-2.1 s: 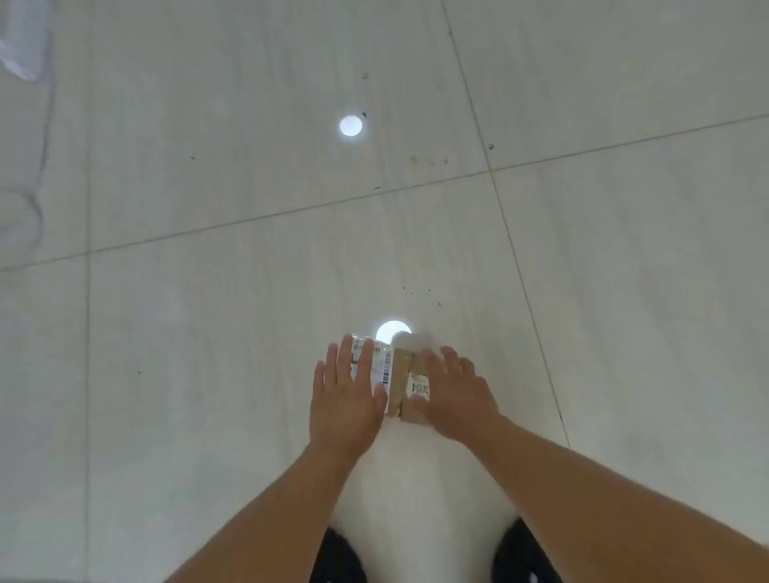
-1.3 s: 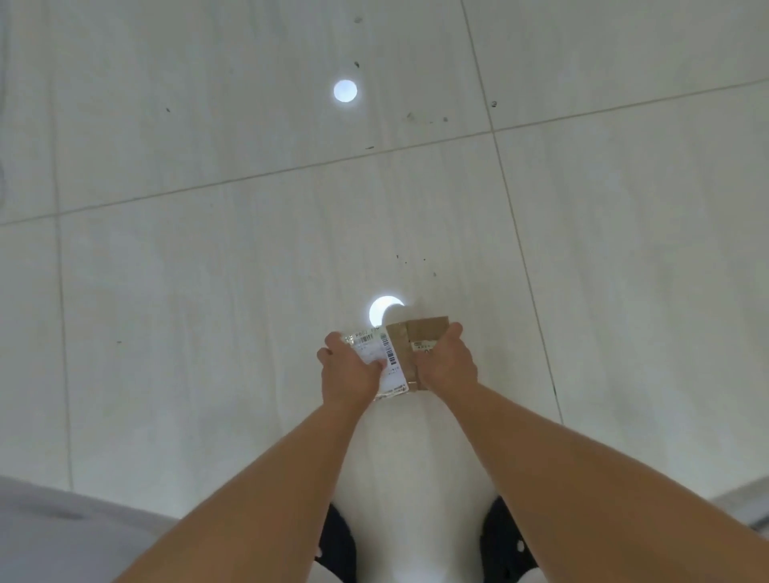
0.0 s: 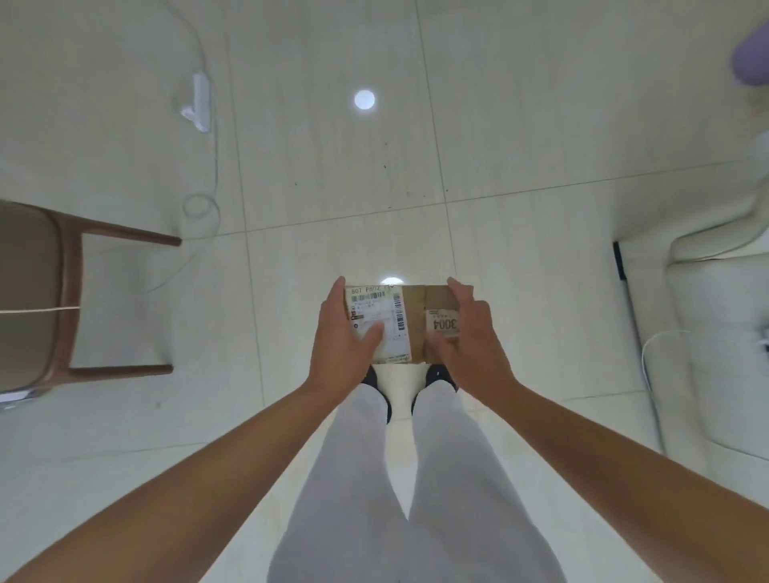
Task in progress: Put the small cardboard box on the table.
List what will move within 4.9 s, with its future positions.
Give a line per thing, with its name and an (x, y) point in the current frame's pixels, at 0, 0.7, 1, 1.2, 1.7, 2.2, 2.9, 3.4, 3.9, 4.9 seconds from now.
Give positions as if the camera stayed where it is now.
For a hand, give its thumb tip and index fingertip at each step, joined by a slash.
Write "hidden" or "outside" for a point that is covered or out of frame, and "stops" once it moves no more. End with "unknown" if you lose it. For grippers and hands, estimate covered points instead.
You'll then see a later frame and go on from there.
small cardboard box: (402, 323) (473, 255) (487, 211) (473, 165) outside outside outside outside outside outside
left hand: (375, 323)/(335, 278) (435, 295)/(409, 236) (455, 259)/(421, 186) (442, 213)/(408, 135) (351, 20)/outside outside outside outside outside outside
right hand: (435, 331)/(451, 278) (503, 271)/(528, 220) (507, 250)/(536, 178) (488, 203)/(524, 136) (393, 12)/outside outside outside outside outside outside

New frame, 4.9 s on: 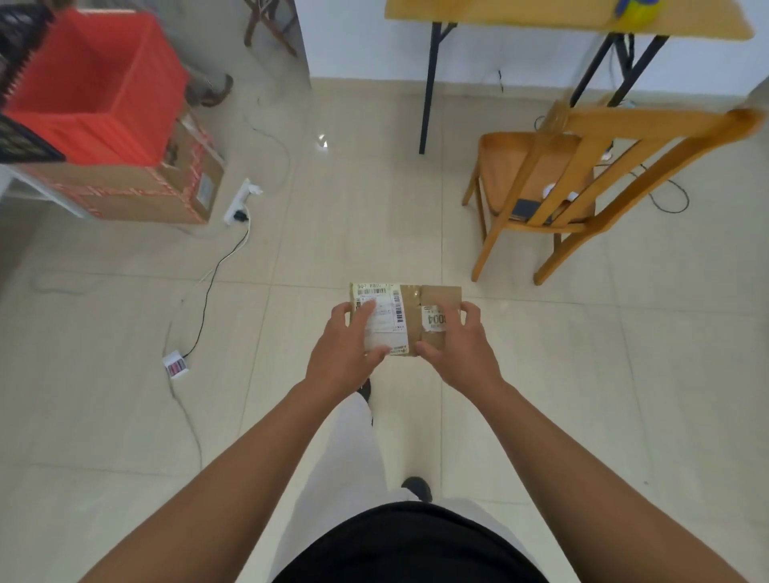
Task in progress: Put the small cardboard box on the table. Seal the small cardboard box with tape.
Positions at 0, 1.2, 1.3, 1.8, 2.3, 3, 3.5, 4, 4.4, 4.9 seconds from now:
small cardboard box: (406, 320) (423, 95) (435, 82) (458, 19) outside outside outside outside outside outside
left hand: (386, 345)/(367, 299) (407, 108)/(400, 84) (421, 93)/(414, 69) (445, 26)/(440, 5) outside outside outside outside outside outside
right hand: (417, 342)/(439, 302) (426, 117)/(443, 94) (439, 102)/(455, 81) (460, 40)/(477, 20) outside outside outside outside outside outside

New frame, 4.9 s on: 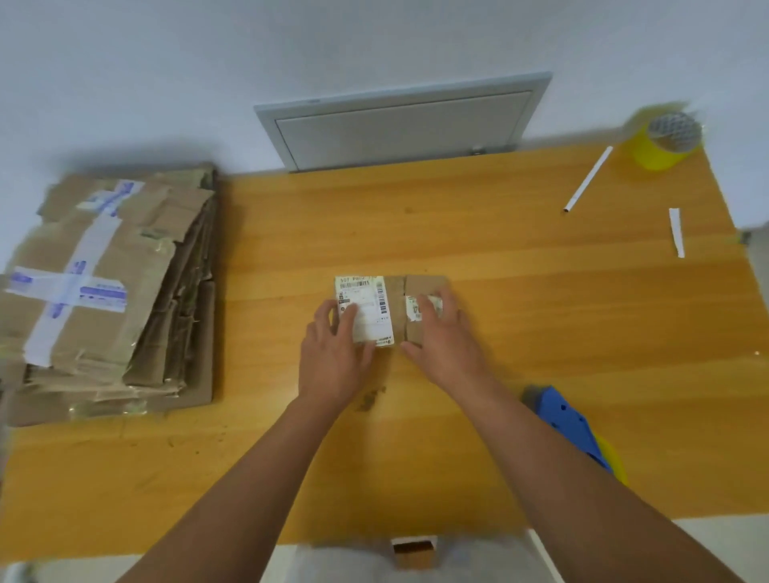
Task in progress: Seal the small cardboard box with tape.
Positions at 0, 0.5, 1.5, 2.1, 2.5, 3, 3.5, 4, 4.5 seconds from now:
small cardboard box: (392, 310) (375, 289) (369, 337) (345, 320) (355, 325) (357, 327) (354, 331) (356, 331) (355, 324)
left hand: (371, 346)/(350, 313) (370, 307)/(363, 271) (360, 354)/(306, 308) (353, 343)/(286, 307) (354, 348)/(309, 309) (348, 345)/(315, 312) (335, 339)/(319, 318) (341, 340)/(321, 316) (334, 331)/(329, 315)
right hand: (401, 342)/(420, 293) (383, 296)/(390, 264) (378, 349)/(418, 312) (350, 345)/(388, 292) (365, 338)/(391, 295) (371, 332)/(391, 295) (370, 334)/(381, 309) (363, 330)/(370, 297) (364, 328)/(378, 307)

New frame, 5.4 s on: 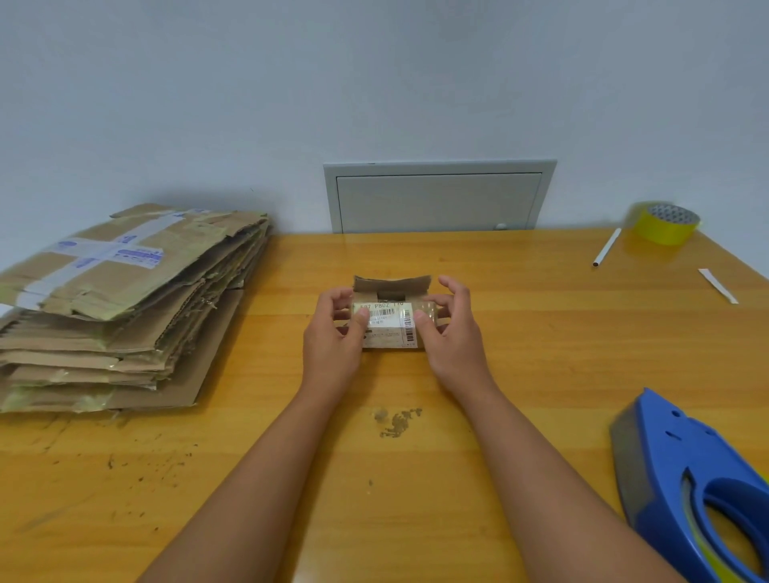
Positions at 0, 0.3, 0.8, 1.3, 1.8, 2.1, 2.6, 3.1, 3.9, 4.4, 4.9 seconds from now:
small cardboard box: (392, 315) (391, 318) (393, 322) (423, 338) (450, 360) (479, 379) (481, 370) (450, 330) (454, 330) (456, 334) (463, 338)
blue tape dispenser with yellow roll: (698, 488) (698, 488) (698, 488) (698, 488) (698, 488) (698, 488) (678, 442) (568, 335) (579, 336) (527, 314) (534, 328)
left hand: (363, 309)/(354, 289) (363, 313)/(357, 265) (393, 330)/(389, 311) (401, 341)/(423, 327) (463, 385)/(455, 348) (514, 417)/(492, 371) (507, 401)/(501, 360) (467, 343)/(463, 312) (473, 340)/(468, 311) (460, 334)/(454, 322) (447, 306)/(455, 284)
right hand: (421, 310)/(437, 276) (417, 316)/(424, 271) (405, 329)/(413, 315) (430, 357)/(444, 324) (478, 399)/(498, 341) (601, 450)/(612, 401) (642, 461)/(659, 393) (619, 317)/(614, 296) (598, 351)/(623, 303) (563, 318)/(563, 273) (569, 334)/(566, 294)

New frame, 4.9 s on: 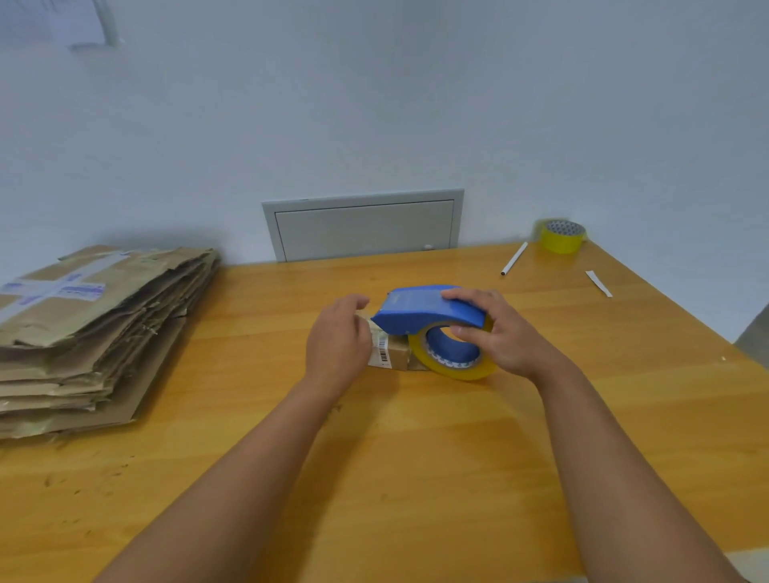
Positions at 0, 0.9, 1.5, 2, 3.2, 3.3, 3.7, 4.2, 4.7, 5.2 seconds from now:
small cardboard box: (384, 344) (373, 341) (373, 341) (373, 341) (373, 341) (373, 341) (366, 341) (369, 340) (371, 338) (350, 330)
blue tape dispenser with yellow roll: (440, 329) (439, 329) (449, 329) (466, 332) (456, 334) (454, 333) (455, 334) (453, 334) (452, 333) (430, 333)
left hand: (357, 314)/(365, 295) (357, 244)/(378, 262) (322, 279)/(328, 282) (322, 301)/(332, 304) (324, 301)/(323, 316) (324, 305)/(323, 320) (327, 317)/(328, 332) (339, 318)/(342, 325) (377, 334)/(367, 310) (376, 335)/(373, 304)
right hand: (451, 328)/(442, 294) (450, 326)/(440, 289) (461, 332)/(453, 293) (472, 323)/(468, 293) (452, 322)/(447, 296) (449, 321)/(443, 295) (445, 321)/(440, 296) (445, 321)/(438, 296) (443, 321)/(439, 295) (422, 314)/(421, 290)

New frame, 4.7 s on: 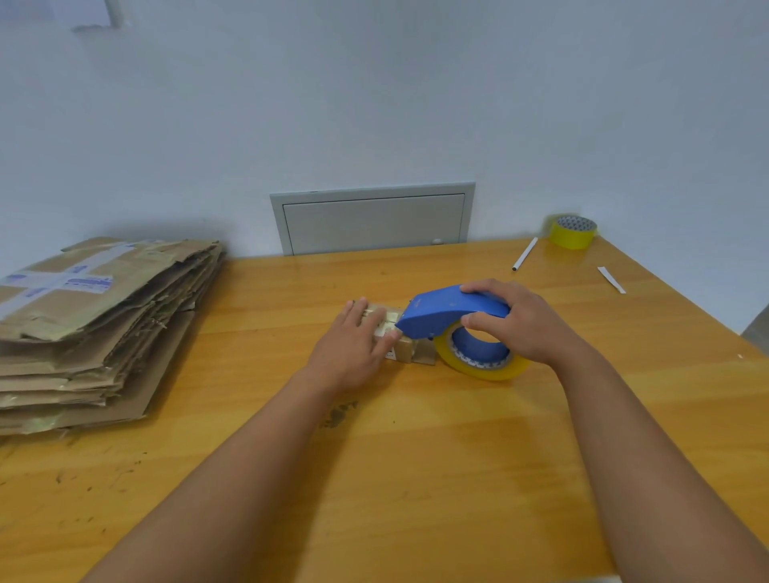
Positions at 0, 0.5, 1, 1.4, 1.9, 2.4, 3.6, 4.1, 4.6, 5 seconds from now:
small cardboard box: (384, 333) (363, 325) (366, 324) stops
blue tape dispenser with yellow roll: (469, 329) (447, 328) (457, 333) (477, 342) (468, 342) (467, 344) (457, 340) (467, 343) (455, 317) (447, 318)
right hand: (463, 316)/(458, 290) (442, 310)/(440, 285) (458, 320)/(452, 293) (473, 326)/(464, 302) (454, 315)/(446, 300) (450, 317)/(442, 300) (430, 313)/(428, 300) (452, 312)/(450, 295) (459, 293)/(472, 272) (444, 300)/(470, 280)

